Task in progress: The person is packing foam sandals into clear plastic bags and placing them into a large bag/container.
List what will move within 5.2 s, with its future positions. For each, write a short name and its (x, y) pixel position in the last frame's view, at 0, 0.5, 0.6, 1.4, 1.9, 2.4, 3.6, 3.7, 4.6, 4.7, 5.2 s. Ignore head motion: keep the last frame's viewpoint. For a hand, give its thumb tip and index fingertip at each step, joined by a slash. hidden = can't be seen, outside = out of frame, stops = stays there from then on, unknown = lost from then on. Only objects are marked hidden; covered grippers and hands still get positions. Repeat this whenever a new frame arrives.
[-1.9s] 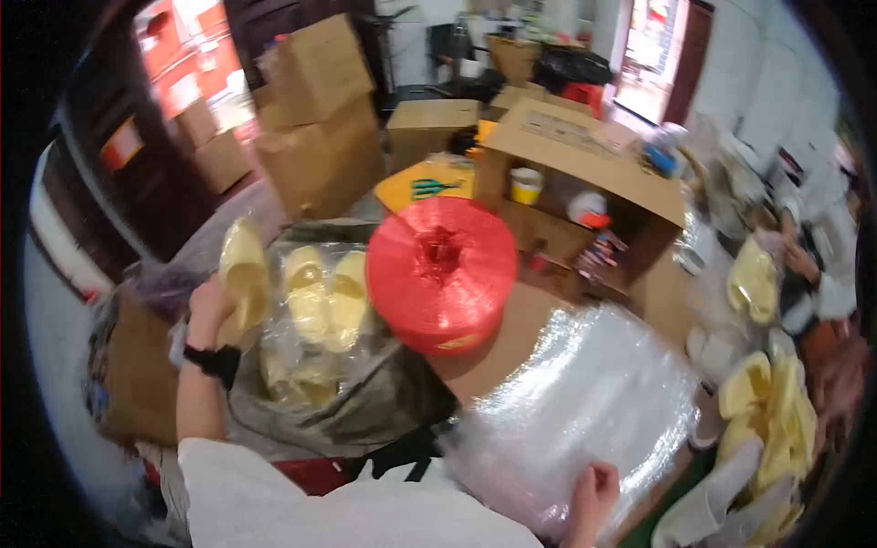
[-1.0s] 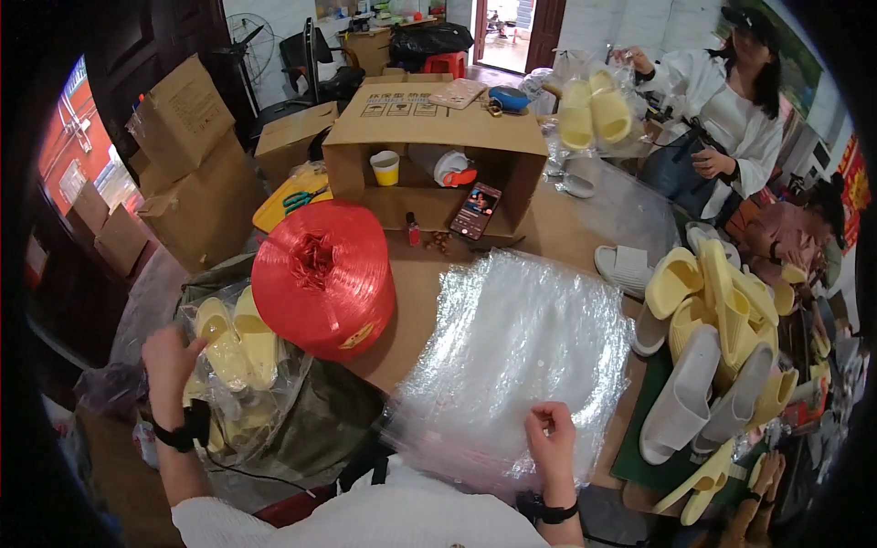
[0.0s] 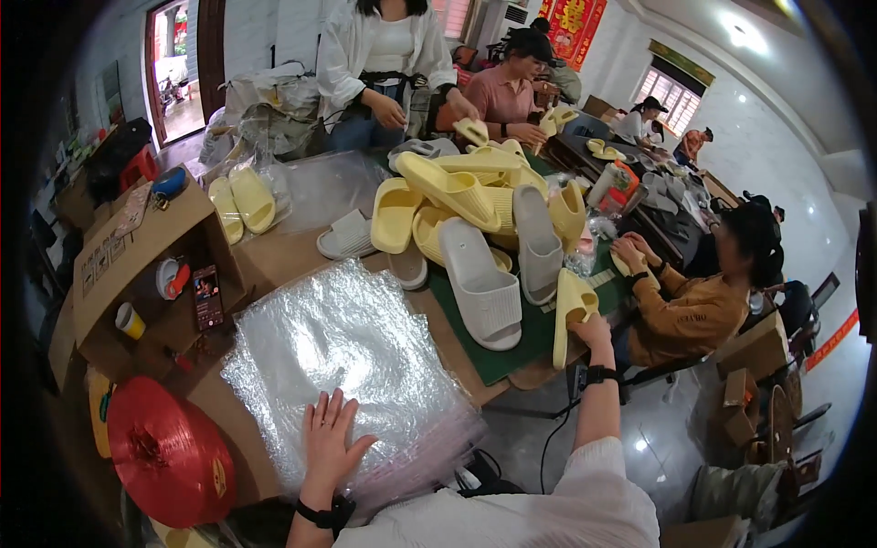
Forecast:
pair of yellow sandals: (573, 312) (589, 318) (579, 316) (384, 365) (381, 364) (372, 352) (497, 387) (498, 388) (431, 427) (441, 422) (412, 417)
clear plastic bag: hidden hidden hidden (315, 380) (315, 380) (315, 380) (336, 381) (337, 381) (327, 372) (325, 370) (333, 380)
left hand: (377, 438)/(355, 404) (380, 436)/(359, 402) (375, 438)/(353, 405) (383, 430)/(358, 398) (384, 432)/(358, 397) (384, 431)/(358, 397) (393, 456)/(378, 412) (394, 459)/(380, 415) (349, 409)/(358, 397) (353, 412)/(361, 395) (407, 438)/(418, 409)
right hand: (582, 323)/(595, 317) (607, 308)/(603, 299) (605, 307)/(599, 295) (384, 376)/(386, 335) (385, 368)/(389, 339) (368, 348)/(386, 342) (513, 384)/(511, 375) (513, 384)/(511, 375) (453, 427)/(451, 416) (456, 420)/(464, 414) (425, 421)/(428, 414)

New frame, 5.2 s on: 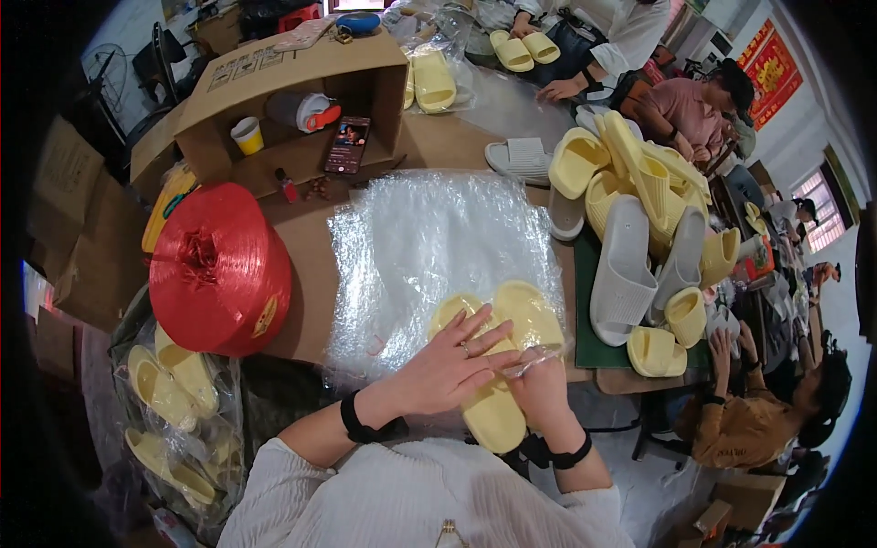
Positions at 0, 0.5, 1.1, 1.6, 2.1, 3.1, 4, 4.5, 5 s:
pair of yellow sandals: (499, 356) (492, 341) (482, 283) (451, 265) (452, 267) (466, 279) (174, 267) (121, 400) (210, 425)
clear plastic bag: (452, 281) (450, 268) (460, 284) (454, 275) (451, 271) (460, 271) (169, 259) (123, 405) (210, 430)
left hand: (490, 374)/(516, 352) (453, 330)/(476, 309) (481, 380)/(511, 367) (369, 329)/(368, 313) (393, 341)/(378, 337) (426, 325)/(410, 306) (241, 375)/(214, 331) (146, 448)/(132, 423) (247, 464)/(239, 454)
right hand: (505, 367)/(511, 361) (496, 343)/(503, 341) (502, 302)/(496, 291) (491, 419)/(482, 401) (523, 329)/(523, 321) (513, 332)/(534, 309) (457, 359)/(459, 322) (459, 341)/(457, 334) (462, 341)/(460, 338)

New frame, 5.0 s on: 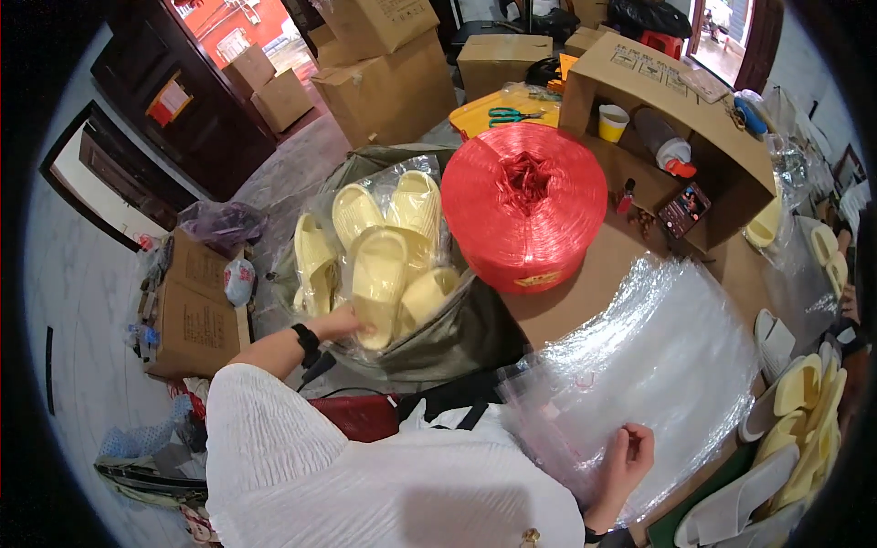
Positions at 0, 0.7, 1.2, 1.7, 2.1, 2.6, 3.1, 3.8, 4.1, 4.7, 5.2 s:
pair of yellow sandals: (395, 288) (417, 273) stops
clear plastic bag: (392, 290) (418, 276) stops
pair of yellow sandals: outside outside outside outside outside outside outside outside (666, 444) (663, 420) (661, 415)
large olive green sack: (411, 315) (421, 312) (421, 306) (409, 295) stops
left hand: (372, 329)/(375, 317) (419, 345)/(402, 321) (406, 321)/(412, 307) (471, 331)/(474, 310) (601, 430)/(637, 409) (600, 424)/(634, 397) (598, 422)/(633, 396) (606, 430)/(639, 401) (607, 429)/(640, 399) stops
right hand: (625, 433)/(625, 429) (621, 429)/(624, 426) (620, 432)/(623, 429) (614, 435)/(622, 428) (681, 513)/(692, 515) outside outside outside (672, 448)/(699, 440) (666, 419)/(683, 419) (672, 415)/(683, 416)

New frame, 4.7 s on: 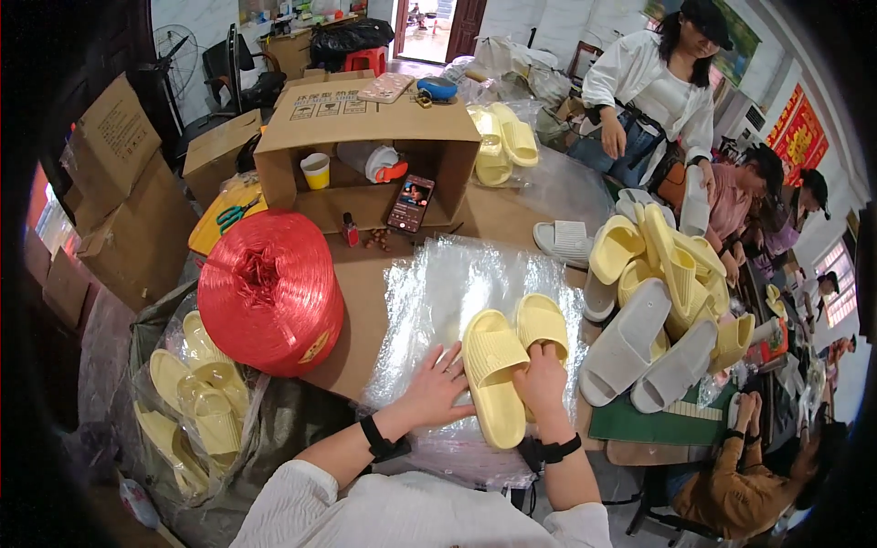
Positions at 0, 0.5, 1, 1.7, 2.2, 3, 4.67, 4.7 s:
pair of yellow sandals: (515, 367) (511, 365) (518, 354) (602, 453) (584, 444) (534, 449) (509, 339) (508, 338)
clear plastic bag: (473, 342) (473, 342) (473, 342) (473, 342) (487, 346) (485, 336) (504, 356) (503, 355)
left hand: (478, 408)/(476, 369) (476, 409)/(474, 369) (480, 409)/(479, 367) (473, 444)/(490, 398) (486, 444)/(506, 401) (496, 377)/(499, 370) (441, 425)/(470, 415) (433, 425)/(462, 414)
right hand: (517, 365)/(532, 353) (520, 358)/(530, 350) (516, 349)/(530, 354) (609, 451)/(609, 437) (589, 446)/(590, 432) (537, 454)/(535, 435) (498, 382)/(513, 361) (498, 403)/(509, 381)

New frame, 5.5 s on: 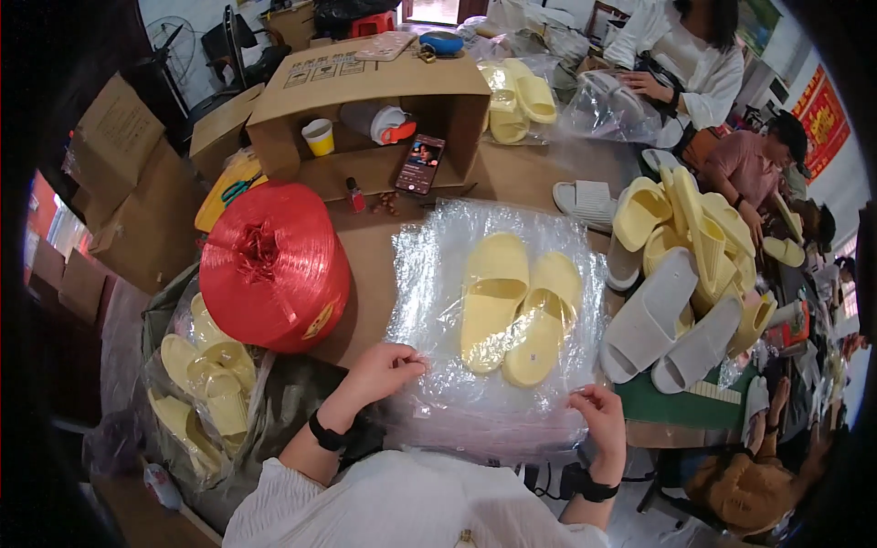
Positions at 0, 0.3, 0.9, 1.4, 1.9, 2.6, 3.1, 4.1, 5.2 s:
pair of yellow sandals: (519, 310) (529, 303) (532, 316) (552, 305) (237, 223) (213, 368) (201, 387) stops
clear plastic bag: (507, 322) (518, 310) (524, 305) (548, 295) (236, 216) (216, 369) (203, 389) stops
pair of gray sandals: (671, 329) (671, 329) (671, 329) (671, 329) (671, 329) (671, 329) (671, 329) (675, 327) (664, 362)
left hand: (424, 369)/(418, 367) (424, 352)/(435, 351) (468, 353)/(464, 324) (505, 374)/(512, 344) (228, 332)/(205, 294) (212, 427)/(204, 426) (429, 452)/(433, 401) (484, 382)/(491, 345) (490, 380)/(498, 343)
right hand: (571, 399)/(571, 396) (605, 381)/(603, 377) (559, 381)/(575, 367) (548, 393)/(582, 361) (519, 384)/(524, 354) (518, 370)/(519, 361) (520, 381)/(524, 372) (700, 292)/(712, 289) (682, 360)/(687, 342)

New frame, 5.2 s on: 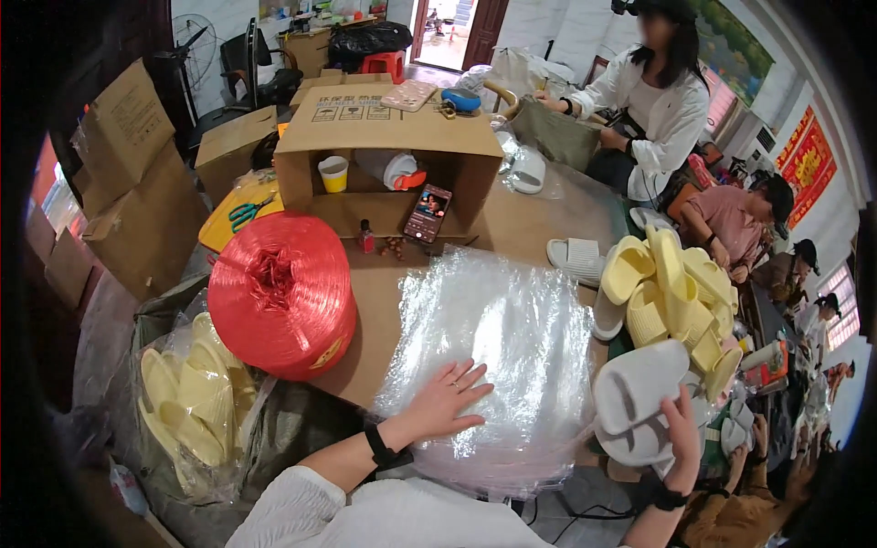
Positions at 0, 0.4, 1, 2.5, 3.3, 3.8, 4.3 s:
pair of gray sandals: (644, 404) (585, 364) (507, 374) (642, 460) (620, 462) (612, 474) (585, 466)
left hand: (482, 420)/(491, 386) (482, 420)/(491, 384) (472, 417)/(481, 386) (500, 447)/(518, 409) (492, 443)/(504, 416) (497, 391)/(498, 388) (496, 424)/(508, 404)
right hand: (661, 402)/(666, 386) (619, 400)/(612, 361) (512, 384)/(525, 361) (626, 475)/(656, 468) (630, 471)/(648, 457) (619, 475)/(625, 451) (597, 468)/(604, 445)

